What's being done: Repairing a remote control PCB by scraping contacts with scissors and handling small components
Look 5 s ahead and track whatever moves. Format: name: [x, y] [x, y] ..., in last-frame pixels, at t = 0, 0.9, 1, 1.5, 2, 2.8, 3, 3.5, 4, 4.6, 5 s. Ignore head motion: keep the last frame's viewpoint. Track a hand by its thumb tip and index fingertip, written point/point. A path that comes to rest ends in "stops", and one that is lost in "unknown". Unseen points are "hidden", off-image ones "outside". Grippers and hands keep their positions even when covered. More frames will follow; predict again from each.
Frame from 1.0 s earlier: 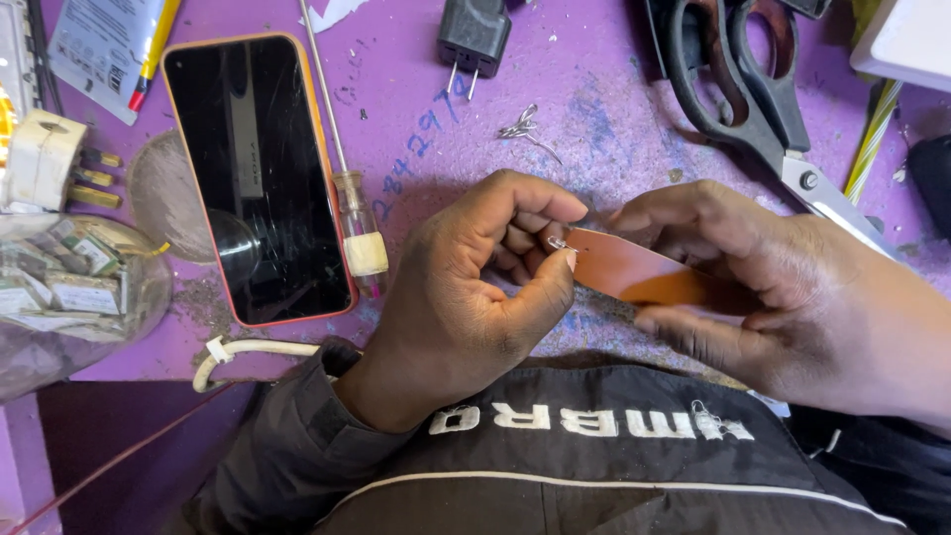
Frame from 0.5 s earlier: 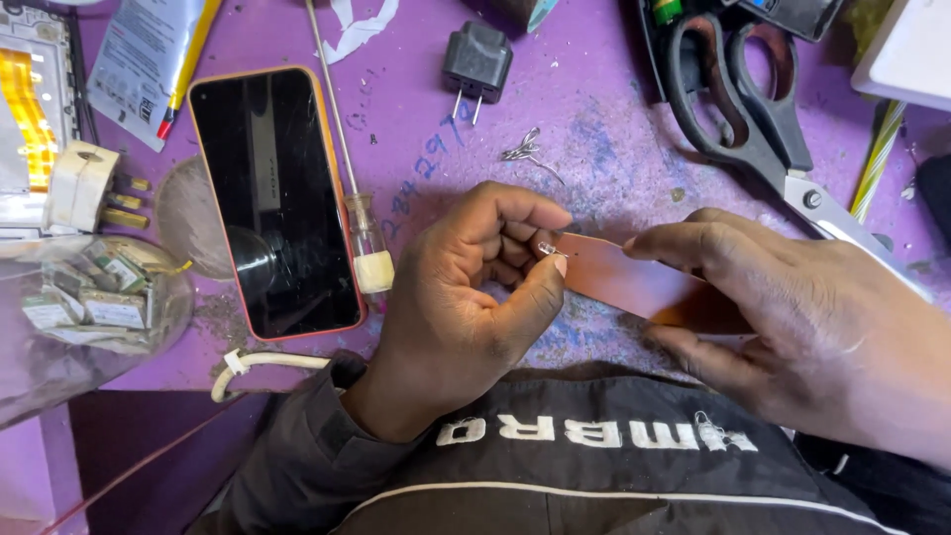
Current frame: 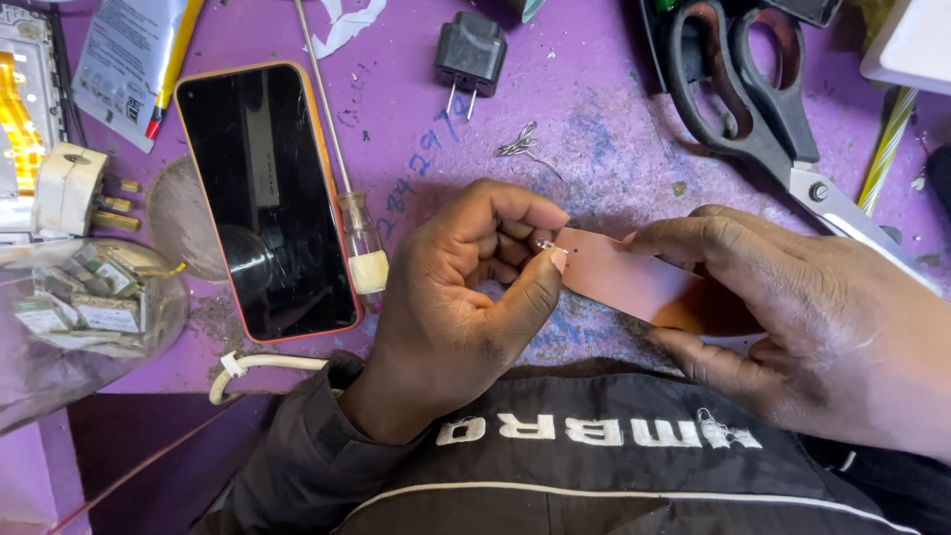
orange and green remote control circuit board: [654, 290] [646, 286] [646, 286] [649, 287] [650, 289] [655, 286] [661, 297] [669, 304] [662, 312] [635, 274] [631, 284]
left hand: [560, 255]/[559, 227] [553, 254]/[553, 228] [550, 254]/[555, 228] [557, 254]/[560, 227] [555, 256]/[559, 229] [550, 254]/[556, 239] [555, 260]/[561, 247] [553, 260]/[557, 227] [550, 259]/[551, 228] [468, 350]/[469, 289] [512, 291]/[512, 249]
right hand: [668, 348]/[635, 237] [654, 345]/[632, 240] [656, 346]/[636, 239] [659, 346]/[631, 237] [661, 346]/[621, 233] [648, 343]/[626, 227] [650, 332]/[629, 251] [662, 330]/[627, 251] [672, 312]/[623, 255] [638, 311]/[608, 237] [635, 320]/[605, 248]

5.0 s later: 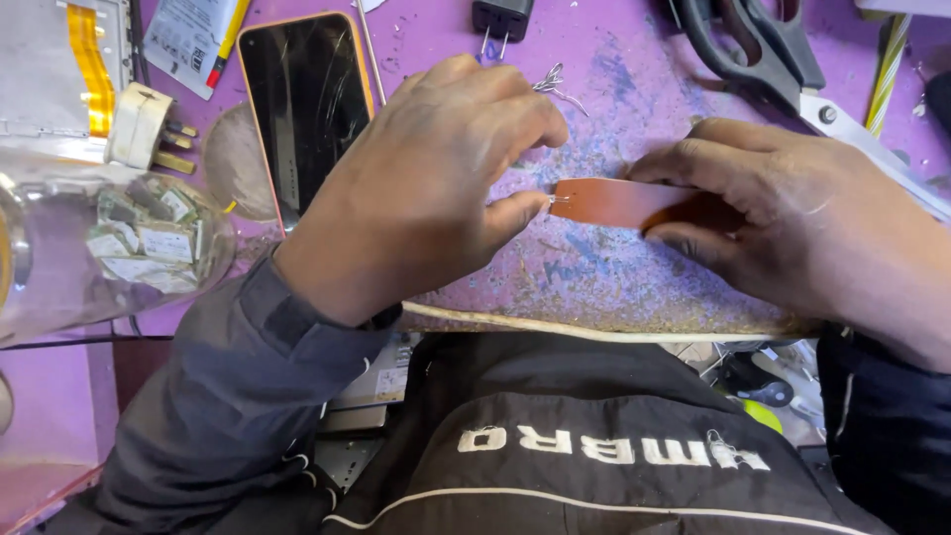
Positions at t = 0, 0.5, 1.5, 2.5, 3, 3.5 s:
orange and green remote control circuit board: [654, 205] [661, 203] [660, 196] [647, 182] [654, 182] [656, 183]
left hand: [544, 204]/[546, 153] [528, 221]/[547, 177] [542, 178]/[564, 158] [547, 183]/[562, 191] [553, 174]/[572, 192] [542, 173]/[571, 192]
right hand: [659, 242]/[628, 171] [665, 220]/[641, 196] [685, 192]/[652, 145] [642, 230]/[626, 169] [647, 227]/[638, 171] [649, 217]/[642, 164]

